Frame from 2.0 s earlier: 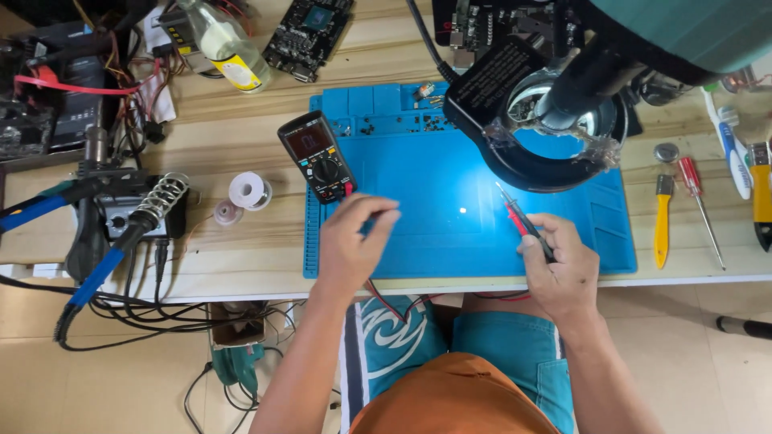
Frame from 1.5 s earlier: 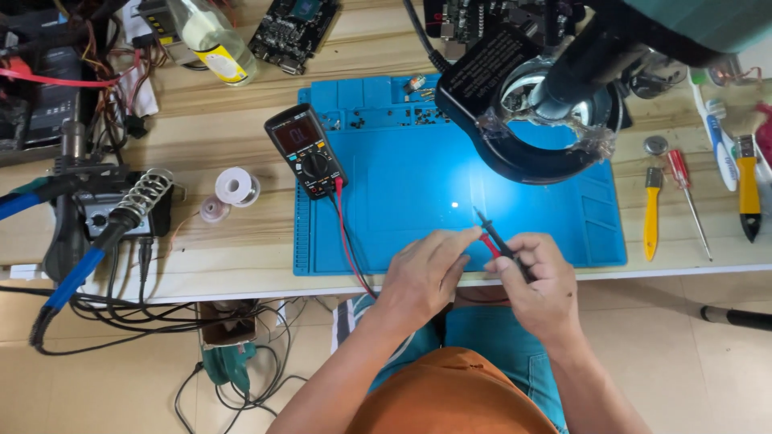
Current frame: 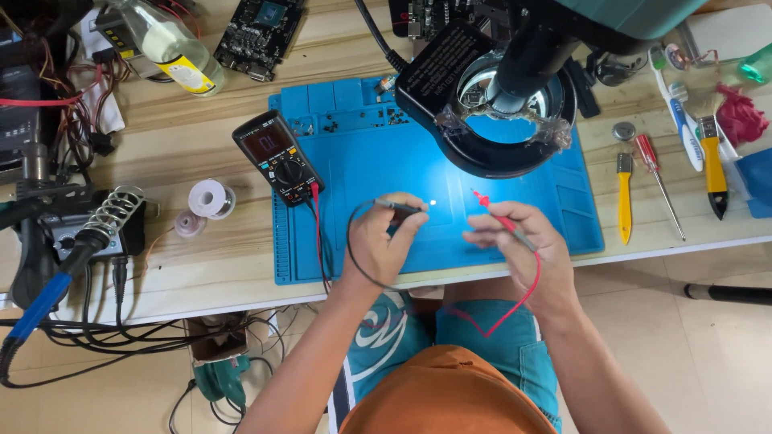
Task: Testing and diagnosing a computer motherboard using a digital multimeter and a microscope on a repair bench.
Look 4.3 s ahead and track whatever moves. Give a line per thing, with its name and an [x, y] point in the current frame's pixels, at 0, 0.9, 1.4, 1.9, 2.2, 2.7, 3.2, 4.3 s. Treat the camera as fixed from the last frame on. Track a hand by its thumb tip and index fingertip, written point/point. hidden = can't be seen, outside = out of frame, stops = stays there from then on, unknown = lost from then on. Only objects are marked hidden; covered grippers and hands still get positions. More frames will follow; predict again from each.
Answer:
red multimeter probe: [507, 223] [486, 195] [479, 199] stops
left hand: [422, 210]/[420, 199] [429, 192]/[419, 195] stops
right hand: [498, 238]/[494, 208] [464, 194]/[464, 187] [453, 196]/[451, 189] stops

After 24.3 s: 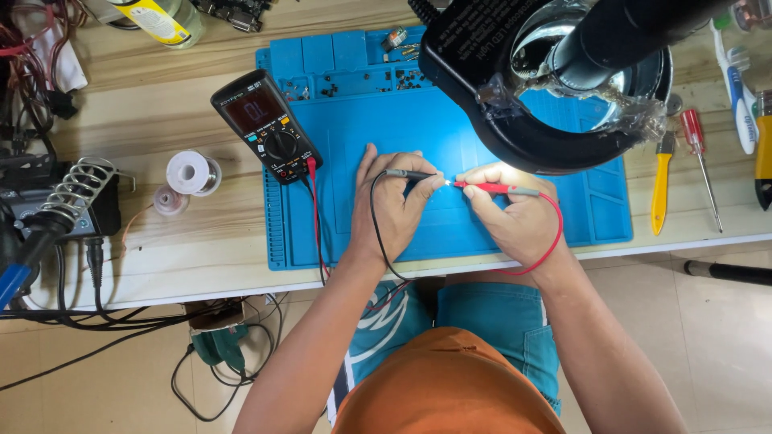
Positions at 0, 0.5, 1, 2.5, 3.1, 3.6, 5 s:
red multimeter probe: [496, 188] [495, 188] [495, 188] [496, 188] [494, 190] [493, 192] [475, 186]

